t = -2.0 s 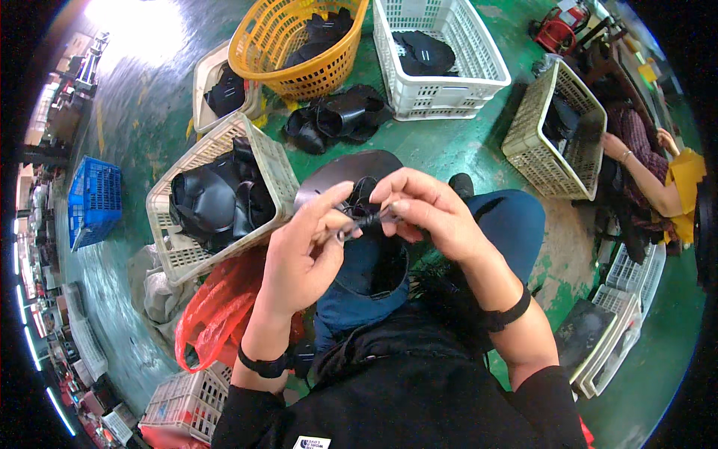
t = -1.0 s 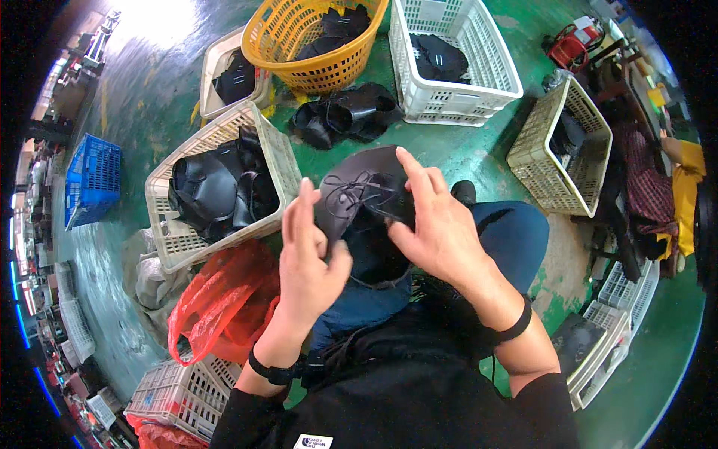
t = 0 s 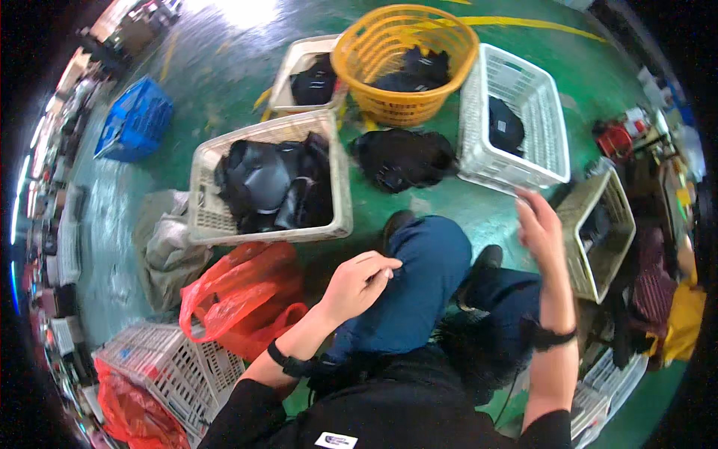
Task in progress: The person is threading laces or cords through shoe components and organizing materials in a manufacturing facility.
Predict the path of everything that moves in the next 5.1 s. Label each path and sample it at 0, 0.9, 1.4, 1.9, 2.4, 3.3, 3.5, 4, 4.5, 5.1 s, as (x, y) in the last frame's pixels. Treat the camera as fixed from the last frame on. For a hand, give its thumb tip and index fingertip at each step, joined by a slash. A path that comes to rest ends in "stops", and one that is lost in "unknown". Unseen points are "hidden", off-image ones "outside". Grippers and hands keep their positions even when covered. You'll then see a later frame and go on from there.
stack of black leather shoe uppers: (260, 180) (260, 180) (292, 181) (325, 182) (368, 215) (405, 157) (380, 182) (410, 198) (490, 200) (371, 174)
left hand: (387, 273)/(397, 266) (342, 251)/(327, 249) (276, 177)/(266, 163) (299, 169)/(300, 168) (373, 168)/(376, 162) (328, 203)/(306, 145) (389, 242)/(397, 199) (402, 253)/(416, 231) (279, 198)/(256, 184) (317, 192)/(318, 181)
right hand: (521, 205)/(519, 194) (568, 292)/(567, 284) (556, 265)/(553, 258) (387, 160)/(396, 132) (415, 252)/(423, 248) (445, 161)/(431, 159) (419, 177)/(408, 181) (459, 212)/(449, 197) (545, 217)/(528, 204) (395, 203)/(391, 178)

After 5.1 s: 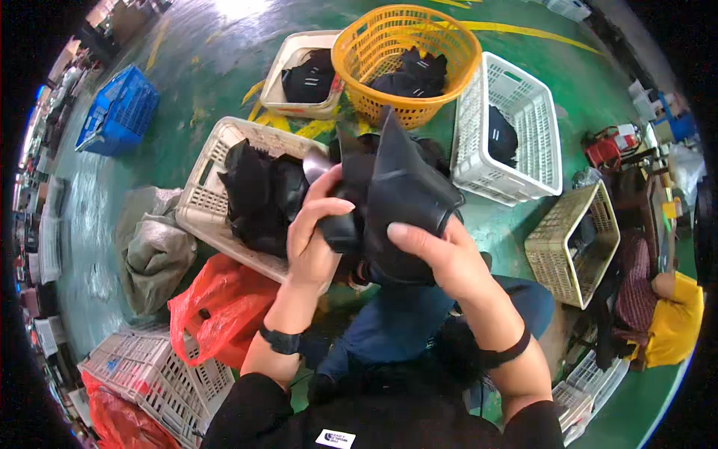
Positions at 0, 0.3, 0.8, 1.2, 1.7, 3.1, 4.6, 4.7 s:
stack of black leather shoe uppers: (402, 204) (421, 230) (508, 229) (518, 218) (417, 244) (466, 230) (452, 247) (455, 247)
left hand: (325, 209)/(329, 200) (368, 202)/(373, 178) (348, 186)/(333, 185) (330, 204)/(340, 200) (376, 234)/(384, 219) (350, 254)/(350, 219) (376, 253)/(372, 239) (351, 230)/(349, 220)
right hand: (419, 233)/(411, 201) (474, 220)/(457, 209) (558, 235)/(542, 222) (542, 248)/(536, 225) (416, 318)/(408, 264) (502, 255)/(491, 228) (479, 285)/(475, 247) (488, 282)/(485, 245)

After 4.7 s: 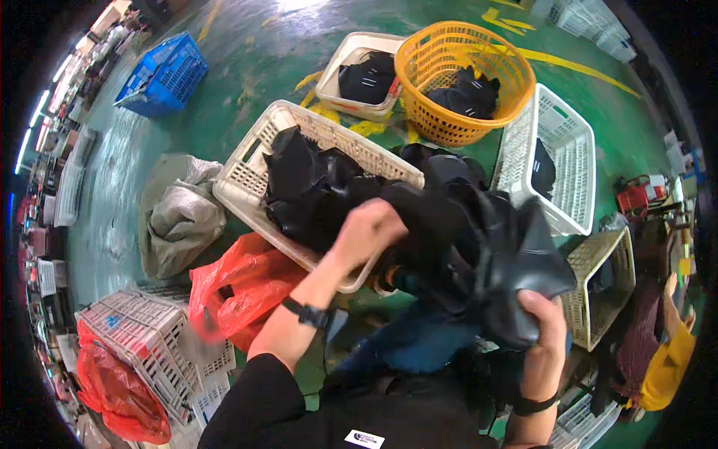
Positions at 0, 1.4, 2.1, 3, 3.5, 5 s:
stack of black leather shoe uppers: (494, 264) (543, 232) (477, 270) (508, 267) (546, 278) (489, 260)
left hand: (394, 232)/(392, 222) (234, 177)/(251, 163) (403, 287)/(373, 239) (434, 243)/(419, 194) (341, 204)/(339, 198) (407, 220)/(407, 215)
right hand: (522, 301)/(521, 266) (520, 325)/(543, 285) (466, 341)/(484, 294) (516, 340)/(525, 284) (594, 323)/(578, 305) (501, 335)/(499, 287)

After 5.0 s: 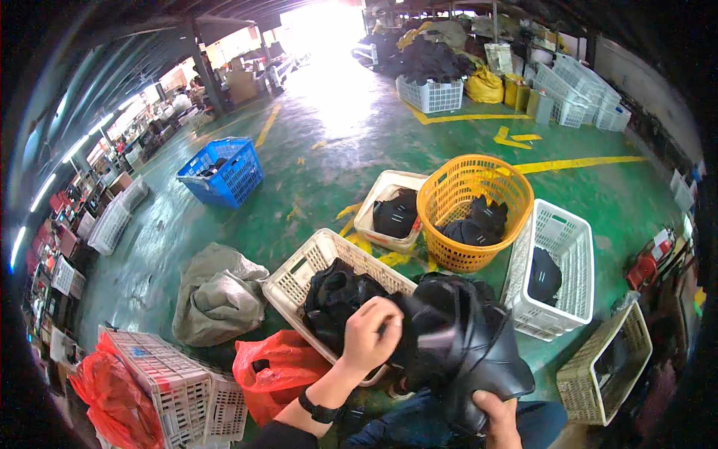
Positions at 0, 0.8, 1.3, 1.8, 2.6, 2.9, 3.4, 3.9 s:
stack of black leather shoe uppers: (466, 348) (461, 356) (446, 373) (453, 353) (597, 372) (591, 366) (568, 337) (543, 331)
left hand: (408, 322)/(409, 320) (428, 388)/(449, 360) (393, 346)/(421, 354) (384, 367)/(411, 370) (378, 339)/(378, 325) (357, 324)/(352, 306) (366, 363)/(355, 351) (374, 307)/(381, 300)
right hand: (477, 400)/(480, 370) (469, 410)/(468, 378) (460, 426)/(457, 388) (480, 424)/(471, 408) (622, 405)/(626, 392) (611, 409)/(626, 398) (601, 392)/(609, 379) (594, 374)/(595, 363)

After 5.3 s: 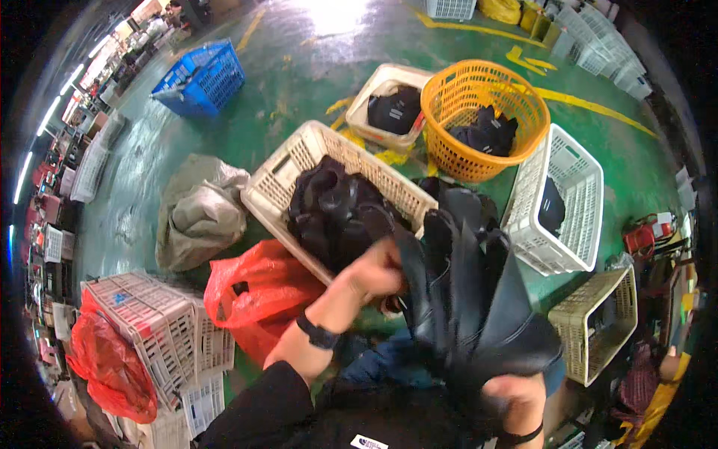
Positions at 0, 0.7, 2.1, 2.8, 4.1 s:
stack of black leather shoe uppers: (477, 309) (570, 294) (509, 333) (493, 308) (514, 327)
left hand: (410, 277)/(425, 255) (386, 222)/(388, 207) (442, 300)/(449, 289) (436, 286)/(453, 290) (516, 325)/(530, 320)
right hand: (503, 388)/(500, 346) (597, 385)/(602, 354) (505, 395)/(528, 343) (456, 377)/(469, 364) (461, 383)/(474, 387)

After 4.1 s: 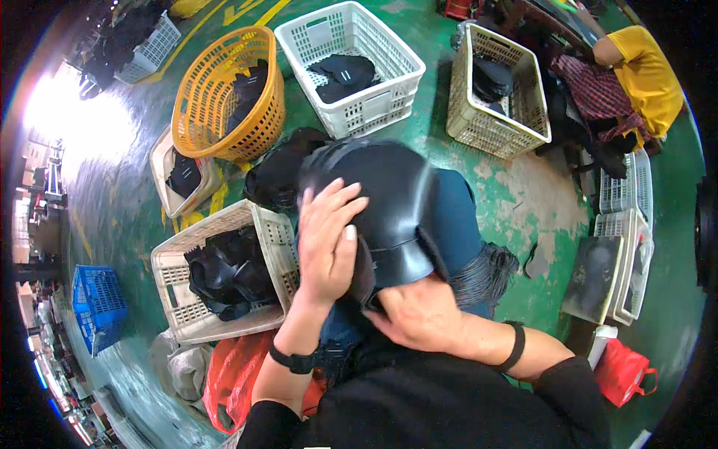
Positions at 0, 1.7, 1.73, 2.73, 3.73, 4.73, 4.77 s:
stack of black leather shoe uppers: (376, 213) (369, 212) (367, 216) (439, 145) (432, 95) hidden hidden
left hand: (346, 227)/(359, 204) (349, 232)/(344, 201) (347, 230)/(339, 200) (319, 246)/(326, 235) (277, 288)/(287, 281) (189, 398)/(200, 393) (179, 394)/(190, 389)
right hand: (370, 315)/(389, 303) (385, 321)/(393, 285) (381, 324)/(395, 290) (442, 191)/(444, 172) (481, 182)/(476, 188) (204, 109)/(218, 112) (197, 115)/(211, 118)

